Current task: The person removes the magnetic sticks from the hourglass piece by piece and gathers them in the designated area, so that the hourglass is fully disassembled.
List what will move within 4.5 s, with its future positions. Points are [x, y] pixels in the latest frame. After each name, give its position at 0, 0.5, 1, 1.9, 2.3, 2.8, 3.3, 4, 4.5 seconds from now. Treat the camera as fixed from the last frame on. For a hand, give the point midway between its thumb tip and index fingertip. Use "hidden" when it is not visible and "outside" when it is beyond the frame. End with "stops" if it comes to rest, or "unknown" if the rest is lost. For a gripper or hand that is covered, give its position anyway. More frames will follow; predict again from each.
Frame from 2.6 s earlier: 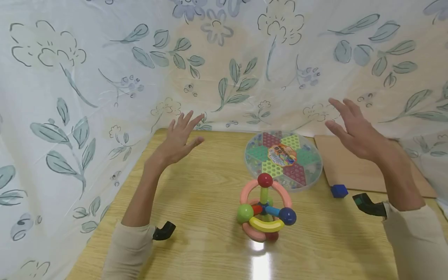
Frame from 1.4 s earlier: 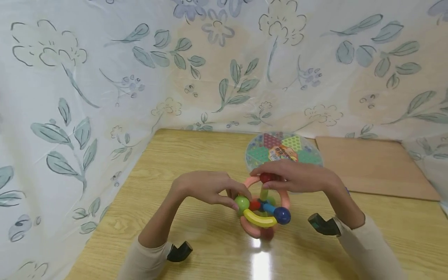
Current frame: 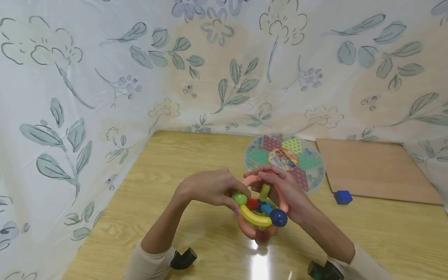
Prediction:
green magnetic ball: [239, 198] [239, 197] [236, 197] [223, 189] [194, 141] [168, 141] [165, 144] [183, 136] [183, 136]
left hand: [246, 210] [243, 209] [239, 207] [229, 200] [200, 144] [168, 136] [169, 146] [225, 140] [251, 179]

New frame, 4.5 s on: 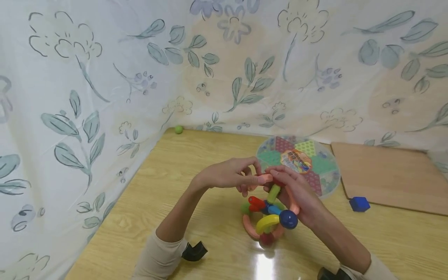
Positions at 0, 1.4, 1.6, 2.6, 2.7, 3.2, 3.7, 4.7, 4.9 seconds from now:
pink curved magnetic stick: [264, 178] [260, 175] [257, 174] [183, 145] [182, 147] [180, 151] [180, 150] [174, 154] [174, 154]
left hand: [264, 180] [261, 179] [257, 176] [181, 149] [180, 151] [179, 156] [180, 153] [264, 202] [272, 220]

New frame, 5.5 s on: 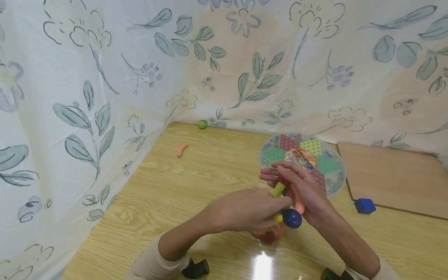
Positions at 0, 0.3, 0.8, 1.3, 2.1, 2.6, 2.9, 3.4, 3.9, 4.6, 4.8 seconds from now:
magnetic stick hourglass structure: [279, 217] [278, 217] [276, 217] [268, 209] [269, 209] [269, 209] [269, 209] [269, 210] [268, 209] stops
yellow curved magnetic stick: [277, 219] [277, 217] [271, 213] [245, 176] [196, 130] [190, 144] [189, 146] [188, 148] stops
pink curved magnetic stick: [298, 201] [298, 201] [298, 201] [298, 201] [298, 200] [298, 201] [298, 201] [297, 200] [295, 197] [293, 190] [292, 189]
left hand: [283, 227] [281, 223] [280, 215] [260, 167] [198, 132] [190, 147] [188, 148] [199, 141] [283, 175] [287, 180] [284, 179]
right hand: [276, 167] [276, 167] [275, 168] [275, 167] [275, 167] [275, 168] [275, 168] [276, 168] [283, 163] [292, 166] [287, 170]

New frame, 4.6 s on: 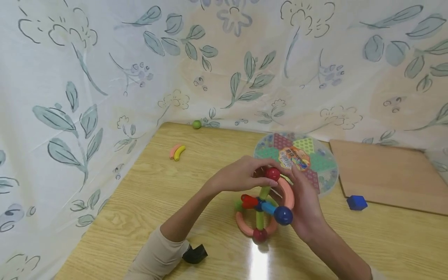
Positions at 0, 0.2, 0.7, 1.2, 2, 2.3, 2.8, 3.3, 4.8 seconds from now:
red magnetic ball: [272, 174] [271, 173] [270, 174] [269, 172] [266, 168] [261, 163] [196, 118] [173, 125] hidden
left hand: [281, 180] [278, 179] [278, 180] [276, 179] [274, 176] [268, 164] [201, 118] [176, 123] unknown
right hand: [286, 166] [281, 170] [278, 172] [276, 173] [273, 172] stops

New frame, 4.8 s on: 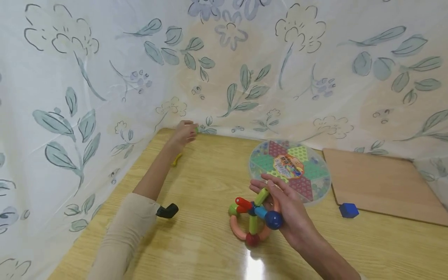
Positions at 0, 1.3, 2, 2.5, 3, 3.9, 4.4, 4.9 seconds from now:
pink curved magnetic stick: [277, 204] [274, 195] [272, 185] [252, 163] [195, 153] [183, 165] [178, 170] hidden
right hand: [265, 179] [267, 191] [263, 195] [265, 192] stops

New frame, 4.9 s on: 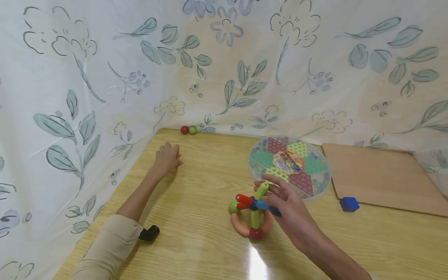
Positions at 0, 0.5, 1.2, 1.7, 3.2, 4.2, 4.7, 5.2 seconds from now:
magnetic stick hourglass structure: [255, 210] [255, 211] [255, 208] [254, 210] [251, 214] [252, 222] stops
blue magnetic ball: [275, 210] [275, 211] [273, 205] [264, 201] [254, 208] [255, 212] [252, 210] [248, 212]
left hand: [180, 161] [177, 160] [249, 199] [264, 202] [258, 203] [262, 222] [258, 220] [253, 219]
right hand: [263, 185] [264, 186] [265, 178] [260, 169] [259, 213] [262, 217] stops

